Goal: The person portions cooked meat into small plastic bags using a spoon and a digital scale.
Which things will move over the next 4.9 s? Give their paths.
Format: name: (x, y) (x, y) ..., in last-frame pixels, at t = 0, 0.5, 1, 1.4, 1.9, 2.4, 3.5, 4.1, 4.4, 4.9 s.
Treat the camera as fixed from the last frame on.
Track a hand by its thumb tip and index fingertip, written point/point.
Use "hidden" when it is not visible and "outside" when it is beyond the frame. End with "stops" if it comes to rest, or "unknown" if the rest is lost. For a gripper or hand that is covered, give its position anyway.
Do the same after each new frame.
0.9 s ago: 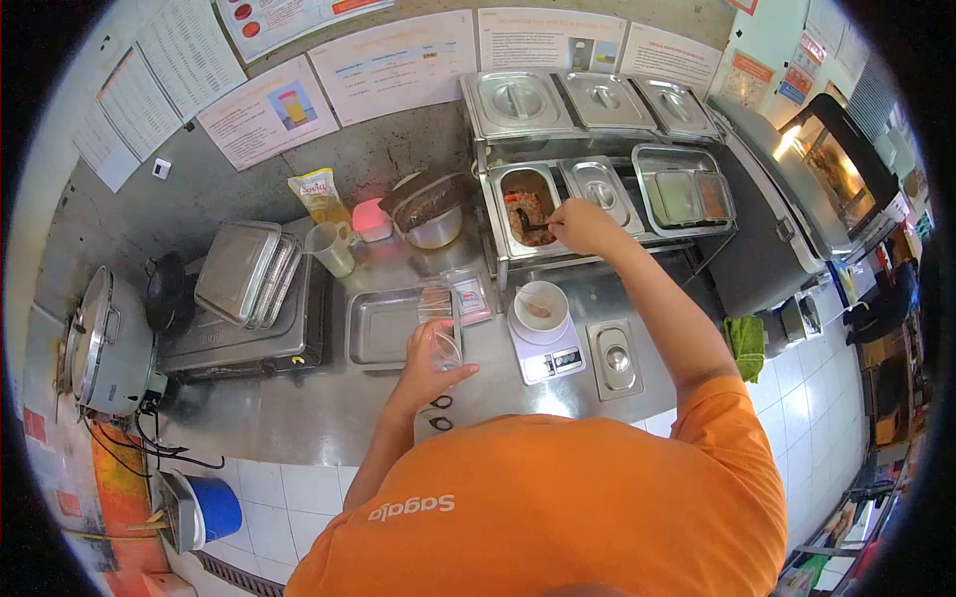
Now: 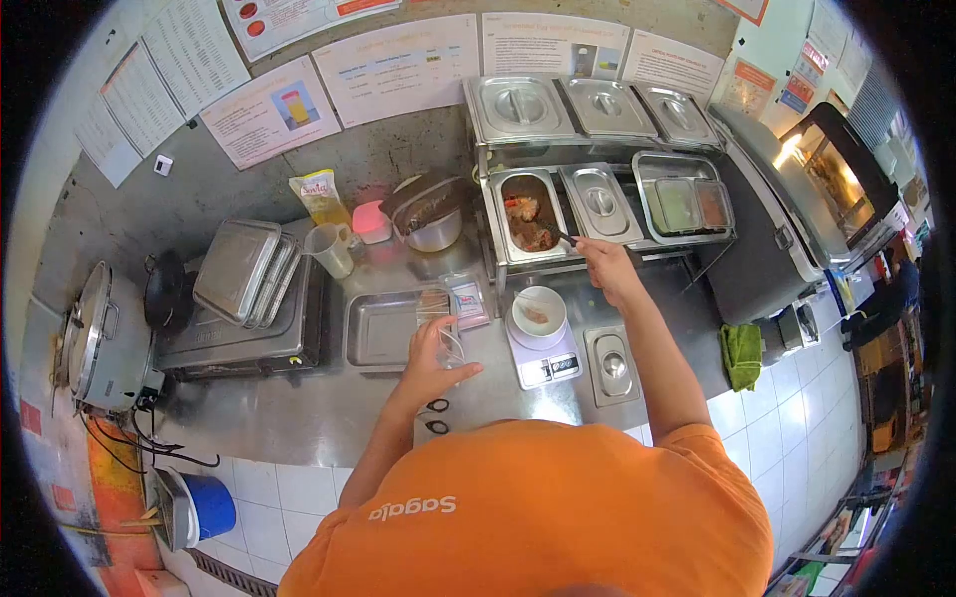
black serving spoon: (557, 236) (554, 207) (566, 199) (562, 215) (548, 187) (549, 181) (543, 238) stops
small clear zip bag: (448, 348) (484, 262) (499, 228) (510, 203) (523, 188) (527, 191) (534, 326) (519, 341) (510, 344) (508, 325)
left hand: (479, 368)/(453, 319) (517, 285)/(485, 225) (531, 242)/(494, 193) (539, 210)/(503, 177) (549, 196)/(522, 179) (550, 194)/(524, 176) (549, 334)/(523, 309) (510, 326)/(516, 324) (497, 328)/(505, 329) (495, 319)/(497, 320)
right hand: (578, 246)/(571, 243) (586, 230)/(580, 221) (595, 224)/(589, 220) (587, 237)/(584, 230) (588, 228)/(584, 209) (593, 228)/(585, 206) (535, 334)/(539, 322) (524, 328)/(523, 326) (527, 340)/(527, 336) (536, 315)/(537, 309)

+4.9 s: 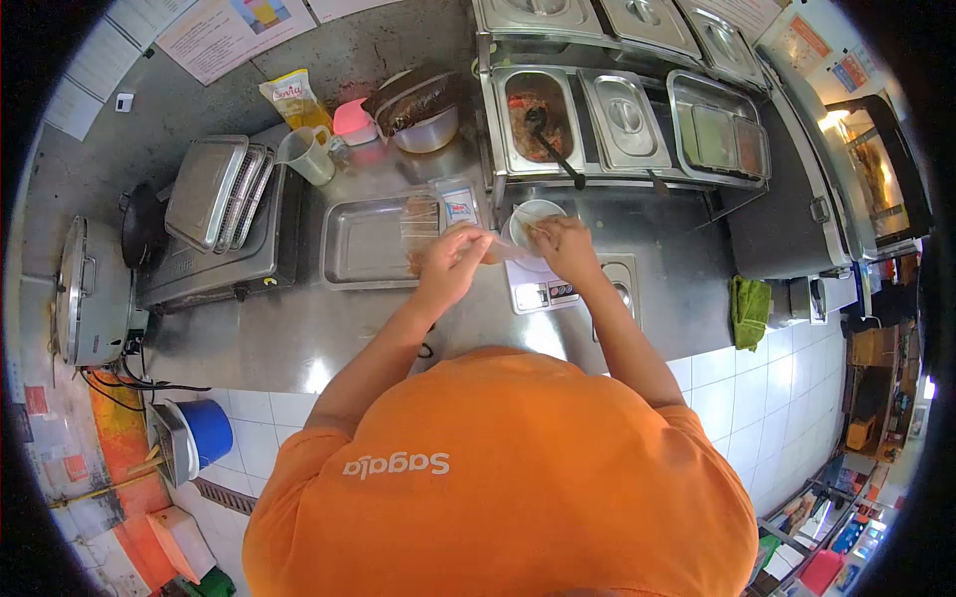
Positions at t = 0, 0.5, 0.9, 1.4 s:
small clear zip bag: (503, 249) (541, 224) (546, 227) (552, 225)
small clear zip bag with meat: (530, 230) (619, 254) (624, 271) (598, 278)
left hand: (488, 241)/(491, 241) (537, 219)/(533, 186) (547, 220)/(544, 178) (552, 222)/(556, 205)
right hand: (537, 236)/(539, 228) (628, 265)/(622, 259) (639, 280)/(633, 276) (603, 291)/(603, 283)

